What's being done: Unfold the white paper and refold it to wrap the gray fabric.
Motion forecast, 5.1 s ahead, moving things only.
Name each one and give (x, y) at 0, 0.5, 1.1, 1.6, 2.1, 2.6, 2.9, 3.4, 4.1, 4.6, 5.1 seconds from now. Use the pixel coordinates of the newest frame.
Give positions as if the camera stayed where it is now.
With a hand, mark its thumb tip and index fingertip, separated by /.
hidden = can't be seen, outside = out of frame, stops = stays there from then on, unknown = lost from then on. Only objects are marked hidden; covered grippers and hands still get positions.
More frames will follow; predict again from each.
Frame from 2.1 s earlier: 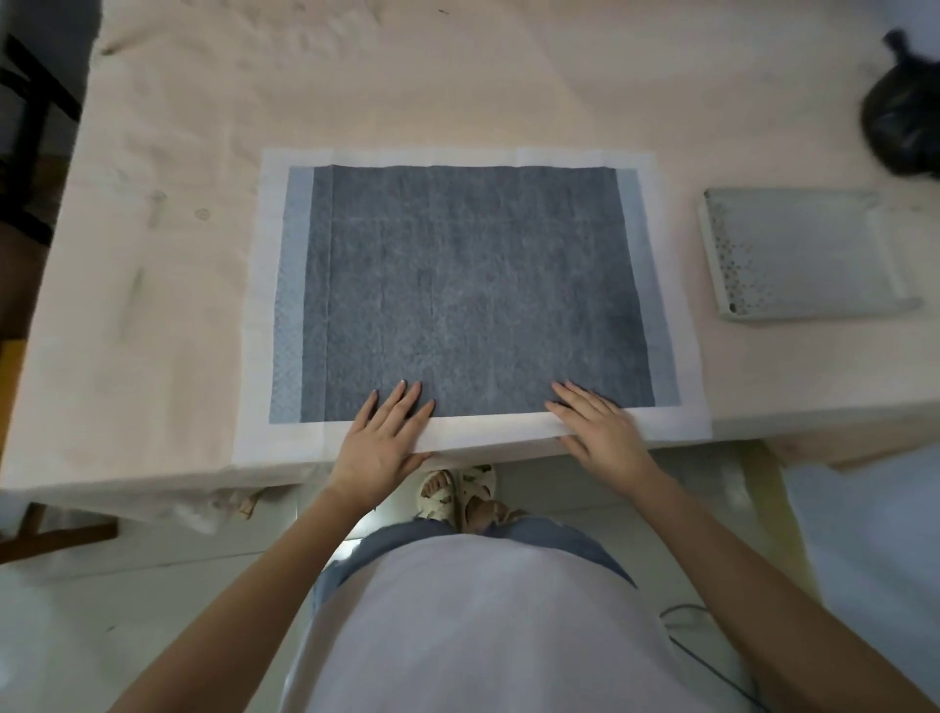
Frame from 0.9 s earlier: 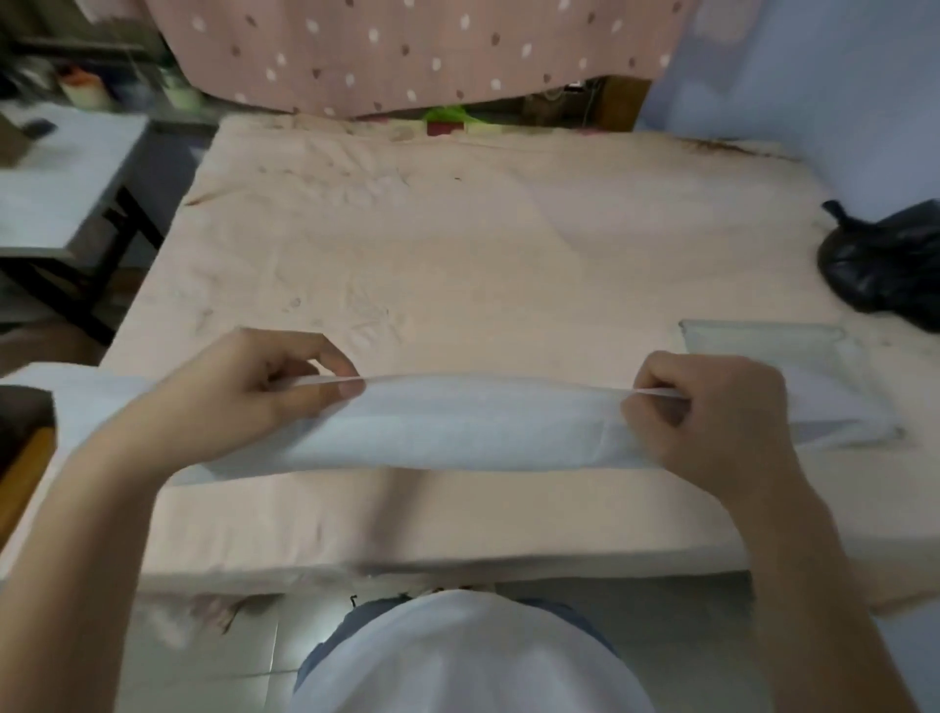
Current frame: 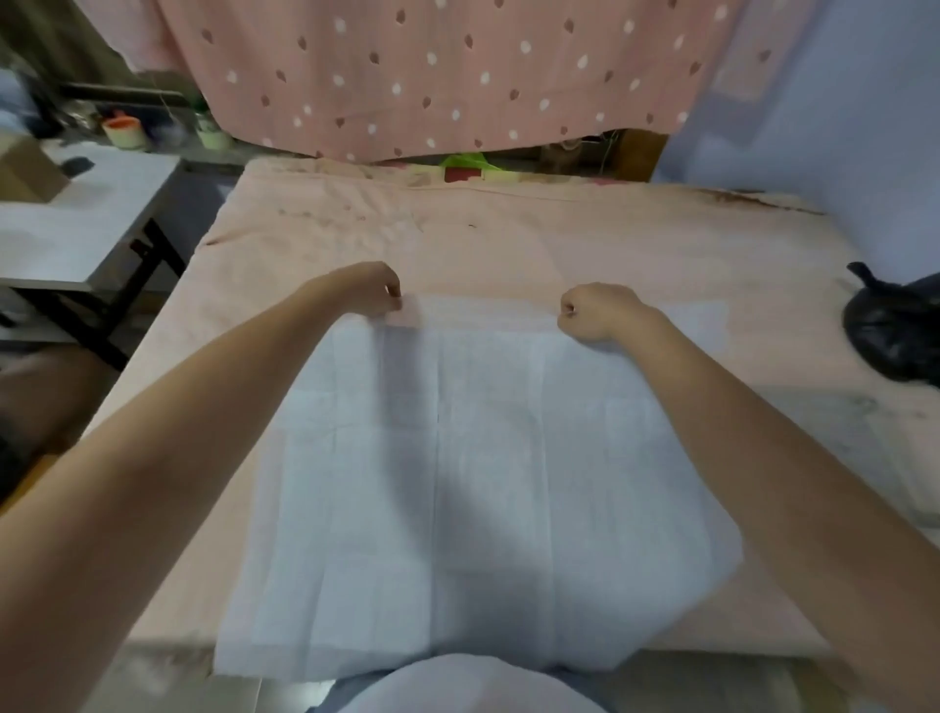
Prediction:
gray fabric pad with white paper backing: (488, 470) (478, 474) (473, 465) (473, 459) (473, 459) (473, 459) (473, 459) (472, 466) (473, 461) (476, 440) (475, 434)
left hand: (397, 301)/(391, 304) (412, 331)/(407, 308) (442, 412)/(438, 383) (453, 519)/(455, 472) (424, 600)/(415, 547) (406, 607)/(409, 577) (396, 599)/(409, 575) (385, 624)/(390, 628) (389, 563)/(380, 577) (402, 440)/(393, 439) (434, 489)/(431, 456)
right hand: (564, 312)/(572, 321) (537, 338)/(543, 306) (513, 414)/(522, 382) (506, 510)/(511, 470) (519, 606)/(544, 552) (557, 619)/(555, 592) (566, 597)/(565, 584) (605, 635)/(588, 630) (599, 561)/(599, 575) (581, 458)/(581, 460) (467, 489)/(475, 456)

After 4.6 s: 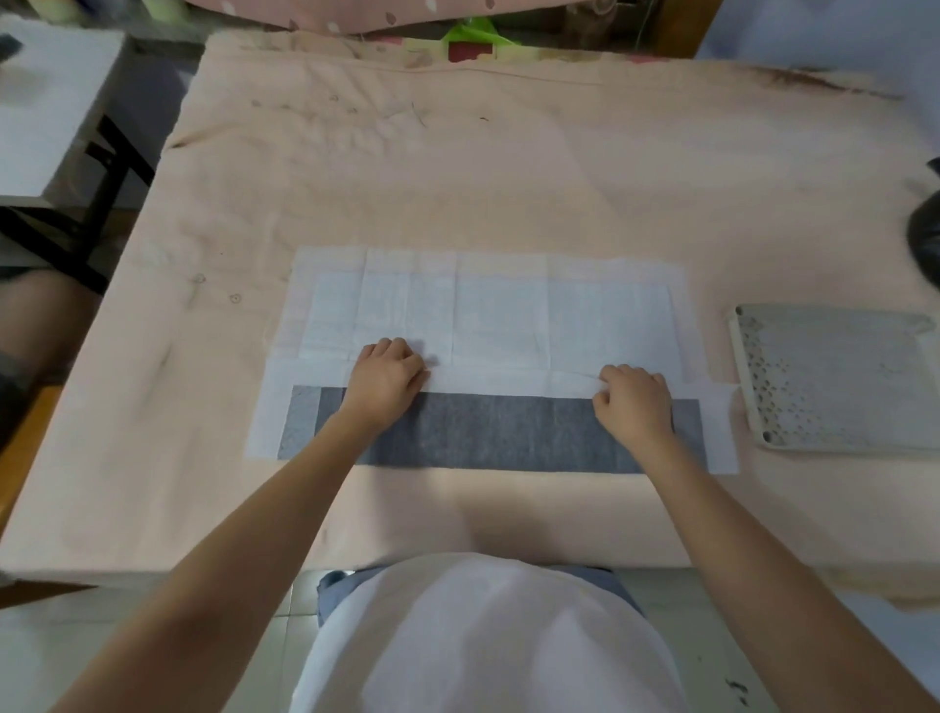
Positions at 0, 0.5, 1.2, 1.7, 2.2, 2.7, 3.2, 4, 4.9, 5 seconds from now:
left hand: (418, 371)/(407, 371) (454, 422)/(449, 387) (449, 416)/(446, 386) (448, 415)/(444, 384) (449, 415)/(445, 383) (454, 416)/(447, 383) (446, 410)/(437, 374) (362, 344)/(346, 308) (421, 268)/(414, 264) (418, 266)/(408, 262)
right hand: (611, 388)/(610, 390) (490, 422)/(496, 387) (461, 411)/(467, 373) (557, 418)/(564, 383) (637, 418)/(643, 385) (652, 413)/(665, 381) (498, 423)/(504, 388) (527, 368)/(527, 339) (556, 267)/(558, 265) (562, 268)/(565, 267)

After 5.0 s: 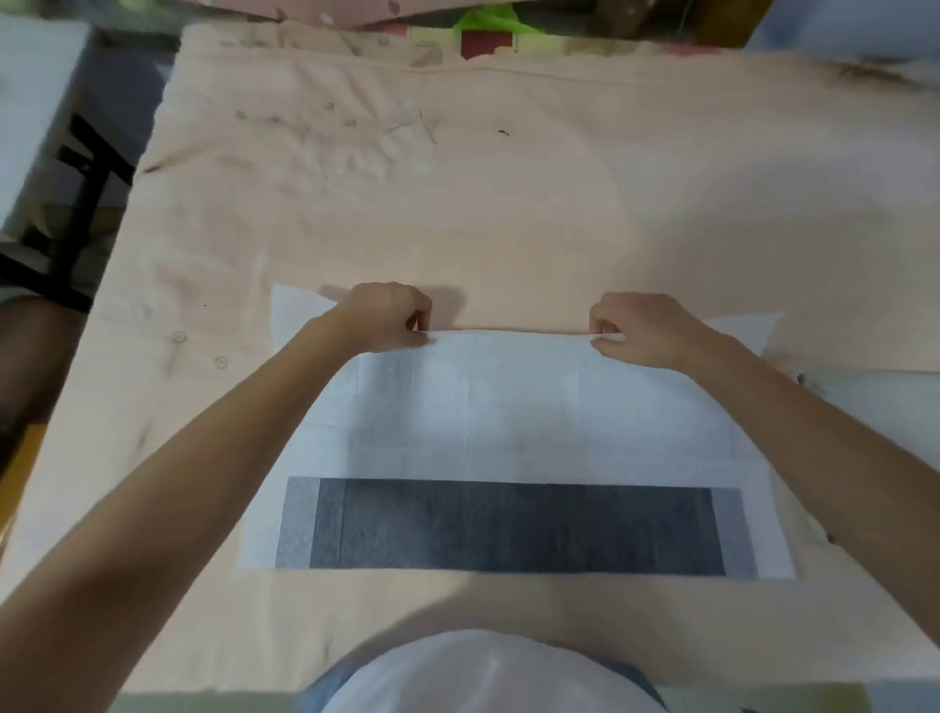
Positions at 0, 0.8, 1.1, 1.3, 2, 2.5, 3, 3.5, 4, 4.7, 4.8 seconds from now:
gray fabric pad with white paper backing: (521, 448) (519, 489) (519, 492) (519, 490) (519, 490) (519, 490) (519, 490) (519, 490) (519, 490) (513, 493) (512, 497)
left hand: (428, 333)/(417, 328) (410, 487)/(413, 461) (436, 469)/(434, 428) (456, 441)/(446, 398) (454, 439)/(443, 398) (456, 440)/(443, 395) (481, 443)/(462, 397) (490, 446)/(478, 407) (331, 431)/(320, 391) (315, 406)/(287, 375) (312, 403)/(288, 381)
right hand: (597, 336)/(600, 333) (603, 498)/(603, 487) (563, 483)/(567, 460) (484, 453)/(496, 405) (504, 441)/(517, 399) (651, 440)/(665, 403) (715, 445)/(741, 408) (508, 446)/(524, 402) (511, 447)/(523, 406) (272, 544)/(282, 477) (262, 557)/(277, 495)

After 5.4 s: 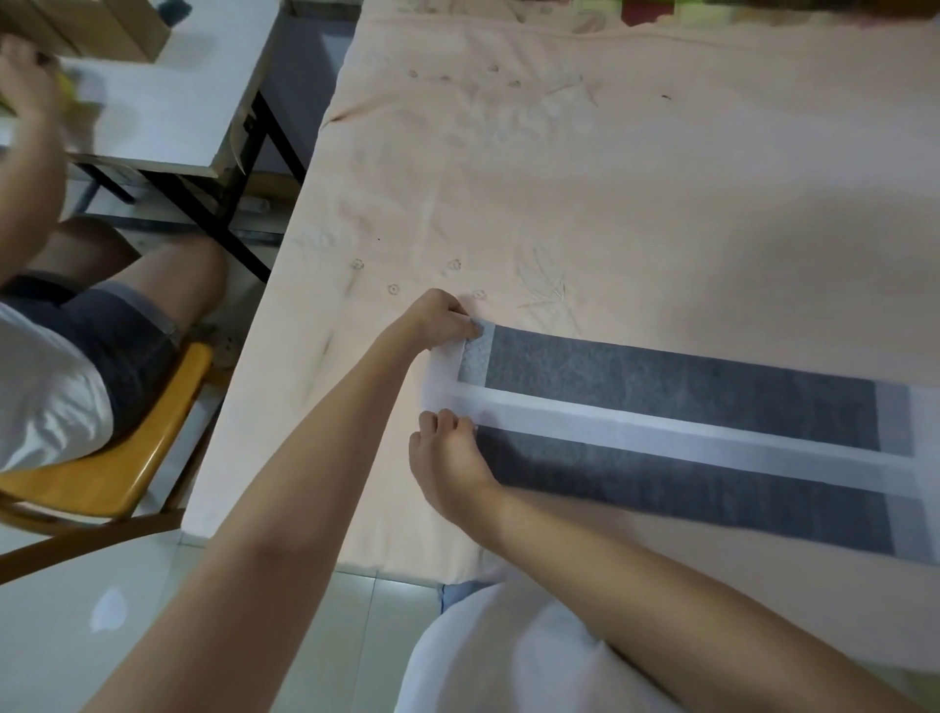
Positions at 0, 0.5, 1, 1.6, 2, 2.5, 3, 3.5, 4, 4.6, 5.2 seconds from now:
gray fabric pad with white paper backing: (673, 438) (719, 443) (752, 453) (755, 454) (750, 447) (750, 447) (750, 447) (750, 447) (750, 447) (746, 441) (753, 435)
left hand: (479, 332)/(466, 330) (550, 314)/(536, 311) (674, 345)/(668, 351) (626, 376)/(623, 341) (601, 395)/(589, 357) (600, 392)/(588, 355) (656, 416)/(636, 373) (599, 443)/(588, 401) (683, 435)/(677, 393) (899, 446)/(879, 408) outside/(934, 391)
right hand: (444, 467)/(446, 455) (546, 463)/(575, 482) (691, 506)/(727, 529) (715, 499)/(731, 515) (603, 389)/(615, 345) (632, 383)/(642, 347) (682, 388)/(695, 351) (679, 391)/(693, 352) (839, 486)/(877, 473) (934, 541)/outside (939, 548)/outside

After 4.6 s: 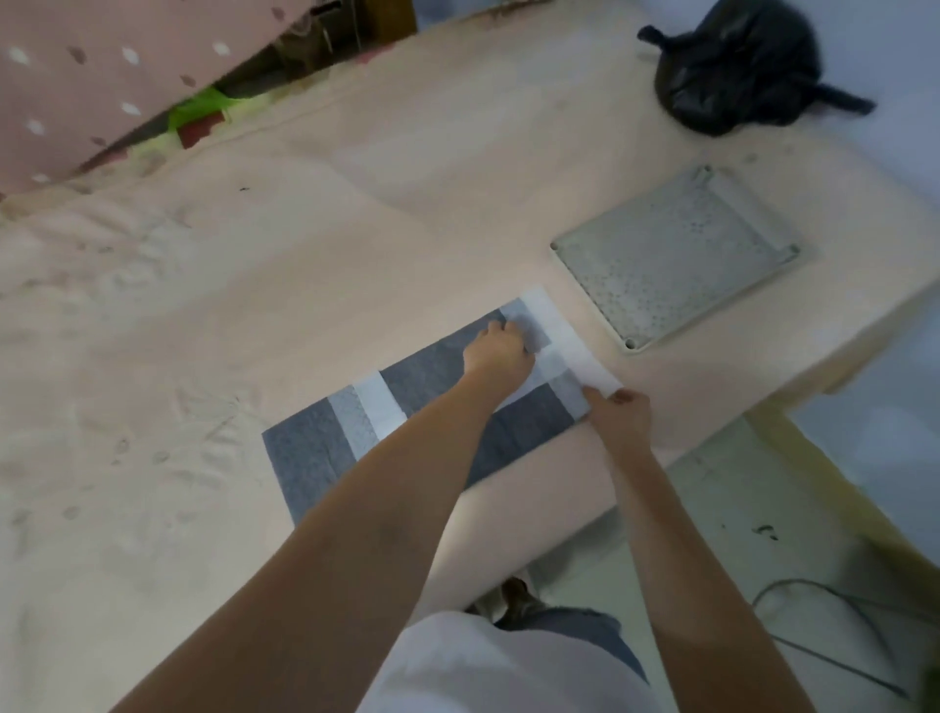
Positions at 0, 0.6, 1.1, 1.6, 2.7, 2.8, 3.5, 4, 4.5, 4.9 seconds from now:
gray fabric pad with white paper backing: (448, 412) (431, 411) (394, 446) (388, 448) (396, 445) stops
left hand: (522, 347)/(505, 326) (547, 306)/(517, 295) (403, 377)/(394, 378) (378, 410)/(356, 417) (408, 407)/(379, 375) (407, 405)/(378, 373) (405, 408)/(377, 379) (422, 444)/(394, 419) stops
right hand: (585, 393)/(597, 402) (565, 406)/(572, 402) (446, 477)/(450, 478) (427, 512)/(428, 506) (448, 449)/(448, 414) (431, 427)/(431, 390) (447, 370)/(447, 335) (447, 373)/(447, 336) (413, 443)/(407, 405) (464, 424)/(463, 387)

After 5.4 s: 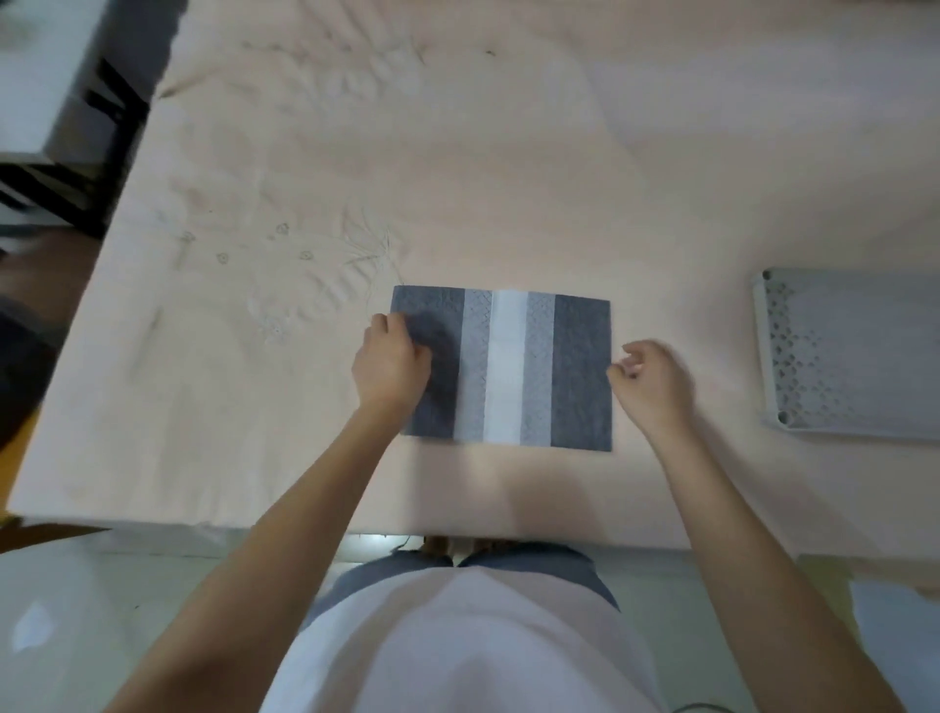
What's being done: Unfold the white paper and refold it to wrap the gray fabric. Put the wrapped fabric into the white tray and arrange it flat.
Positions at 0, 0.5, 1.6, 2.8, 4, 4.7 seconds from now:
gray fabric pad with white paper backing: (498, 368) (498, 369) (452, 353) (535, 349) (937, 589) outside
left hand: (411, 346)/(401, 322) (399, 361)/(384, 364) (349, 333)/(350, 319) (434, 324)/(443, 306) (838, 509)/(850, 490) outside
right hand: (616, 367)/(624, 352) (584, 369)/(594, 373) (557, 361)/(565, 342) (621, 402)/(632, 388) outside outside

